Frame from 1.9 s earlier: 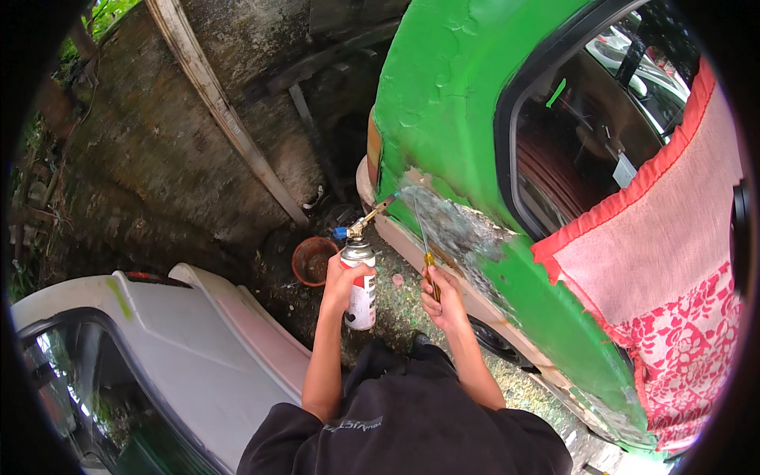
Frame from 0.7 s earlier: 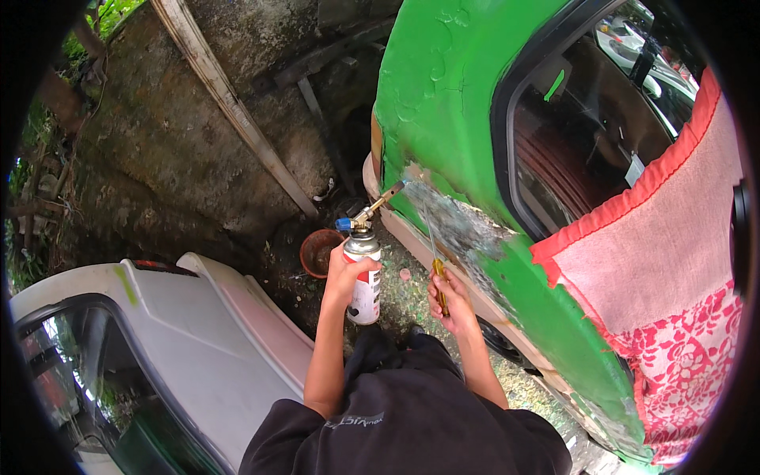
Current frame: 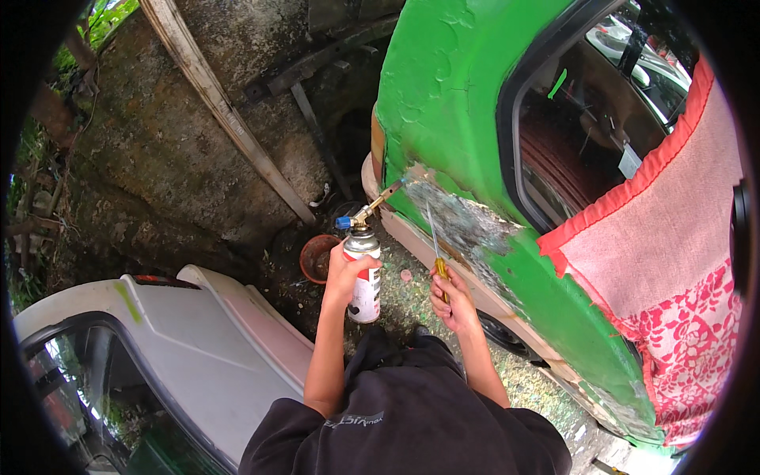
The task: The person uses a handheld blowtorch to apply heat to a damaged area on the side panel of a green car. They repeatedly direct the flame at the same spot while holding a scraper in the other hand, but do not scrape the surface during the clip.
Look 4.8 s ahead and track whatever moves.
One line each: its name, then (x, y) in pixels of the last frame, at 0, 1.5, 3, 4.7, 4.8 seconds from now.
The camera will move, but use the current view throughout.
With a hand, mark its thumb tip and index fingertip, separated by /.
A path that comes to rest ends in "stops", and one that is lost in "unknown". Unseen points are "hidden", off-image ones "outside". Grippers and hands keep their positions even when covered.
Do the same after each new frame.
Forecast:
thin scraper with yellow handle: (438, 256) (435, 252) (434, 253) (418, 238) (418, 237)
right hand: (437, 276)/(433, 273) (440, 269)/(432, 271) (440, 269)/(431, 270) (423, 255)/(418, 263) (422, 254)/(417, 263)

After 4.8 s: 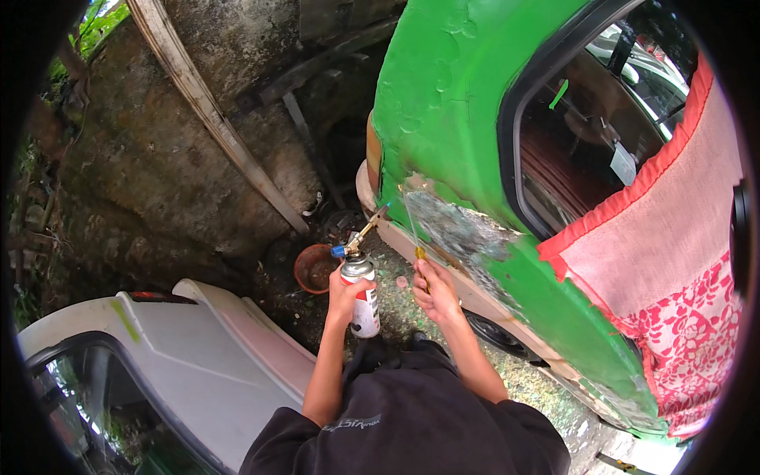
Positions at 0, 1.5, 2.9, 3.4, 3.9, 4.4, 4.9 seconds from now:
thin scraper with yellow handle: (417, 243) (422, 252) (419, 251) (419, 252) (420, 248) (431, 257) (429, 253)
right hand: (421, 260)/(417, 269) (424, 265)/(419, 274) (417, 266)/(415, 274) (415, 264)/(414, 271) (423, 266)/(421, 273) (432, 275)/(429, 279) (432, 269)/(428, 277)

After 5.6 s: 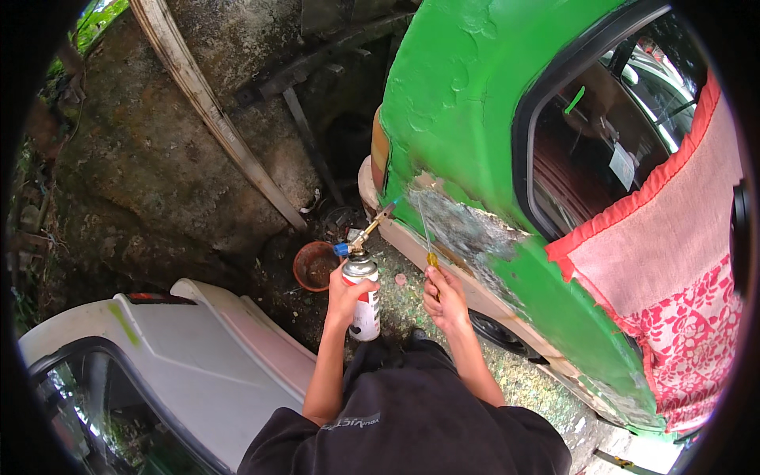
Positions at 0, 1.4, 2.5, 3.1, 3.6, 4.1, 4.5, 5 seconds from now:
thin scraper with yellow handle: (430, 252) (419, 239) (437, 256) (432, 252) (423, 245) (423, 249) (428, 253) (436, 255)
right hand: (431, 267)/(428, 275) (420, 255)/(418, 264) (437, 274)/(434, 280) (431, 269)/(430, 279) (425, 261)/(423, 271) (424, 264)/(420, 272) (429, 268)/(425, 277) (438, 273)/(434, 279)

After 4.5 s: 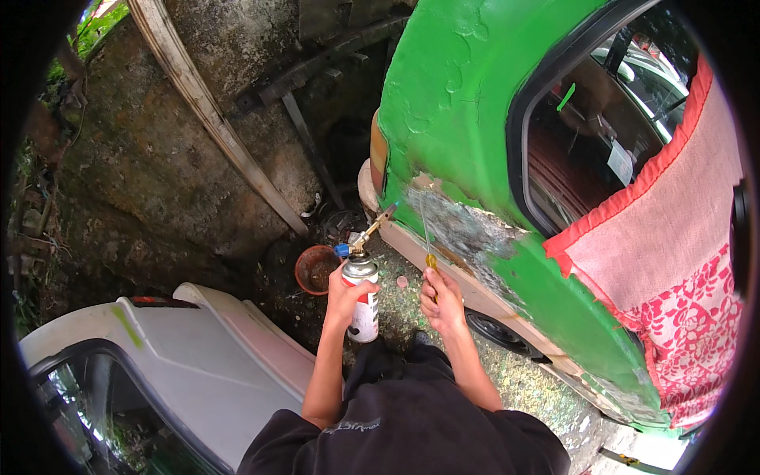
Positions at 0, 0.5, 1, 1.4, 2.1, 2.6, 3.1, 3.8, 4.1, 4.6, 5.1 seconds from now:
blowtorch on white and red gas canister: (361, 284) (368, 276) (373, 275) (370, 275) (373, 273) (367, 272) (368, 269) (367, 274) (347, 278) (354, 284) (351, 285)
thin scraper with yellow handle: (429, 253) (437, 255) (442, 259) (442, 259) (445, 261) (442, 255) (440, 257) (438, 254) (428, 241) (427, 247) (423, 240)
left hand: (375, 286)/(369, 270) (383, 280)/(377, 263) (388, 279)/(382, 262) (385, 278)/(380, 262) (389, 277)/(383, 259) (382, 276)/(376, 259) (382, 272)/(377, 256) (381, 277)/(376, 260) (362, 278)/(356, 262) (369, 284)/(363, 267) (364, 287)/(358, 271)
right hand: (429, 268)/(426, 277) (439, 273)/(435, 279) (443, 278)/(434, 282) (444, 278)/(434, 284) (446, 279)/(438, 285) (444, 274)/(436, 280) (444, 275)/(436, 281) (442, 272)/(434, 279) (431, 258)/(428, 268) stops

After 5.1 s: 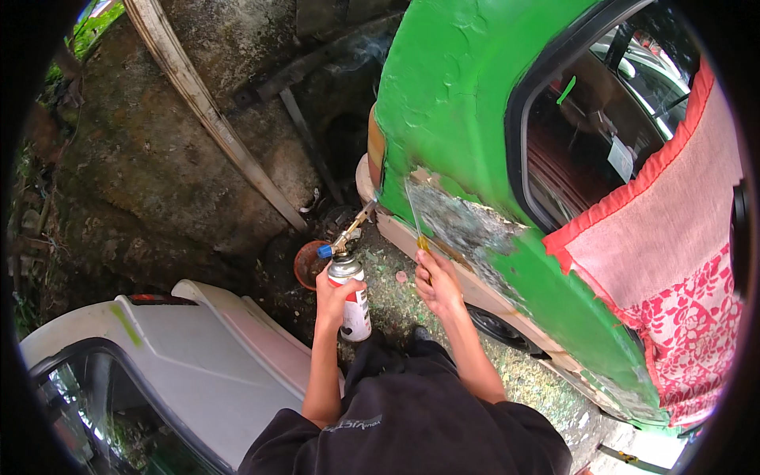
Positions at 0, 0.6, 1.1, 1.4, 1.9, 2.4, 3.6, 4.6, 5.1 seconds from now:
blowtorch on white and red gas canister: (348, 283) (357, 283) (363, 277) (357, 277) stops
thin scraper with yellow handle: (420, 236) (430, 245) (435, 249) (419, 233) (434, 248) (428, 237) (424, 234) (415, 228) (426, 243)
left hand: (362, 284)/(355, 269) (372, 286)/(367, 269) (379, 279)/(374, 263) (370, 278)/(365, 260) (374, 284)/(368, 267) stops
right hand: (423, 253)/(421, 263) (431, 262)/(427, 271) (438, 267)/(434, 276) (422, 250)/(418, 259) (438, 264)/(434, 272) (434, 251)/(427, 260) (432, 250)/(426, 260) (424, 246)/(418, 255) (425, 258)/(421, 268)

